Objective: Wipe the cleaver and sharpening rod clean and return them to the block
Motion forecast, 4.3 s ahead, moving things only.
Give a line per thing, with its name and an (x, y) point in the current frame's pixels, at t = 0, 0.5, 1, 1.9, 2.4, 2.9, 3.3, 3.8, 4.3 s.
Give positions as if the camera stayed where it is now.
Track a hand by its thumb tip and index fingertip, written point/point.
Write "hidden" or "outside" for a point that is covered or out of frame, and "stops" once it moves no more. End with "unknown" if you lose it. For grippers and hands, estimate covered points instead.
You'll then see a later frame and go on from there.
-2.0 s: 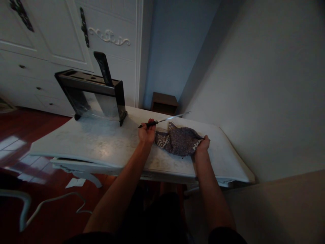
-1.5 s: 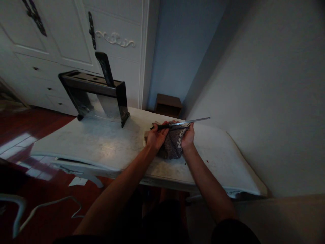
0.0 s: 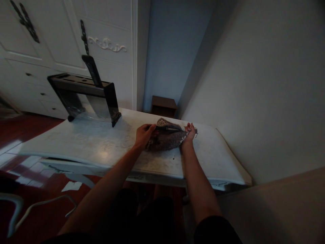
black-handled sharpening rod: (173, 130) (170, 129) (174, 131) (169, 113) (183, 116) (181, 127) (184, 122) (186, 118) (177, 110)
brown patterned cloth: (167, 138) (171, 136) (172, 138) (166, 140) (167, 140) (168, 139) (167, 139) (164, 142) (160, 140)
left hand: (156, 125)/(155, 127) (153, 129)/(153, 126) (160, 134)/(160, 131) (160, 132)/(159, 125) (163, 137)/(166, 126) (162, 135)/(163, 133) (169, 138)/(168, 134) (167, 132)/(166, 132) (165, 131)/(160, 137)
right hand: (191, 124)/(188, 125) (198, 127)/(193, 128) (196, 125)/(187, 125) (161, 128)/(158, 121) (168, 123)/(167, 122) (180, 116)/(179, 124) (180, 117)/(178, 124) (173, 119)/(176, 121) (165, 115)/(168, 121)

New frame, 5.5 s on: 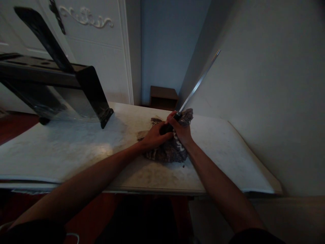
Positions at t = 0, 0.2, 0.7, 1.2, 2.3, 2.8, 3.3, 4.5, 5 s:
black-handled sharpening rod: (186, 103) (184, 99) (185, 107) (182, 116) (175, 118) (180, 124) (182, 120) (174, 120) (172, 118)
brown patterned cloth: (171, 146) (170, 147) (169, 144) (170, 143) (179, 135) (180, 136) hidden hidden (183, 134)
left hand: (172, 134)/(172, 127) (168, 132)/(171, 127) (164, 130)/(165, 129) (162, 128)/(161, 125) (150, 118)/(154, 116) (166, 127)/(160, 125) (171, 132)/(162, 130) (159, 114)/(154, 117) (147, 109)/(148, 114)
right hand: (168, 117)/(170, 118) (163, 124)/(165, 118) (178, 114)/(171, 111) (191, 107)/(181, 111) (211, 112)/(201, 115) (211, 116)/(203, 118) unknown

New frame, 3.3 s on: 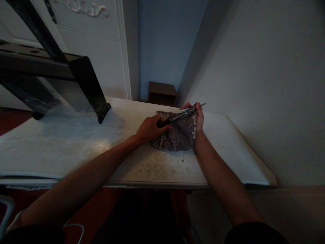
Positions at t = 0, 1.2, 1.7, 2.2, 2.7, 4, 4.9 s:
black-handled sharpening rod: (181, 115) (173, 114) (171, 113) (181, 115) (189, 116) (187, 103) (188, 106)
brown patterned cloth: hidden hidden (182, 129) (181, 129) (182, 131) (172, 139) (174, 137)
left hand: (170, 127)/(161, 125) (158, 109)/(153, 111) (145, 103)/(146, 109) (160, 114)/(162, 116) (171, 127)/(171, 122) (166, 124)/(164, 119) (173, 132)/(169, 130)

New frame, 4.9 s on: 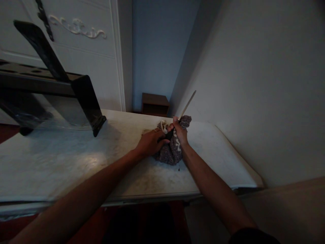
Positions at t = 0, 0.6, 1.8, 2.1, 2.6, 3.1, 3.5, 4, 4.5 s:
black-handled sharpening rod: (181, 117) (185, 115) (178, 111) (176, 108) (182, 109) (195, 120) (192, 121) (181, 124) (171, 126)
brown patterned cloth: (170, 147) (168, 149) (168, 152) (169, 153) (168, 153) (166, 152) (165, 153) (162, 149) (160, 151)
left hand: (169, 141)/(165, 140) (160, 138)/(162, 138) (168, 141)/(163, 136) (168, 139)/(161, 135) (168, 137)/(165, 132) (165, 132)/(167, 125) (165, 132)/(165, 127) (158, 127)/(159, 122) (150, 127)/(148, 122)
right hand: (172, 118)/(174, 120) (167, 127)/(166, 123) unknown

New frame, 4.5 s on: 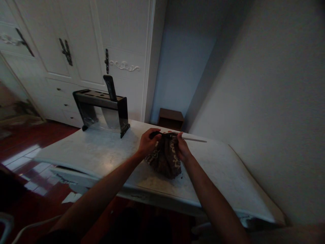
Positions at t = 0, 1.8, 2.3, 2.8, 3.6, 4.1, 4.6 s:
black-handled sharpening rod: (178, 137) outside (54, 32) (69, 42) (78, 47) (83, 62) (88, 81)
left hand: (161, 135)/(160, 131) outside outside (72, 1)/outside (87, 19)/(86, 3) (92, 36)/(93, 22) (98, 59)/(98, 49)
right hand: (181, 132)/(169, 132) (169, 141)/(167, 141) stops

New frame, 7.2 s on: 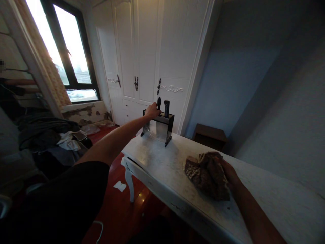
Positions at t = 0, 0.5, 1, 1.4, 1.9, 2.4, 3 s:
brown patterned cloth: (207, 175) (207, 175) (211, 175) (214, 175) (219, 172) (212, 170) (281, 196)
left hand: (160, 112)/(158, 107) (157, 111)/(156, 105) (192, 167)/(195, 166) (200, 177)/(202, 173) (205, 187)/(211, 179) (201, 180)/(207, 178) (202, 181)/(207, 180)

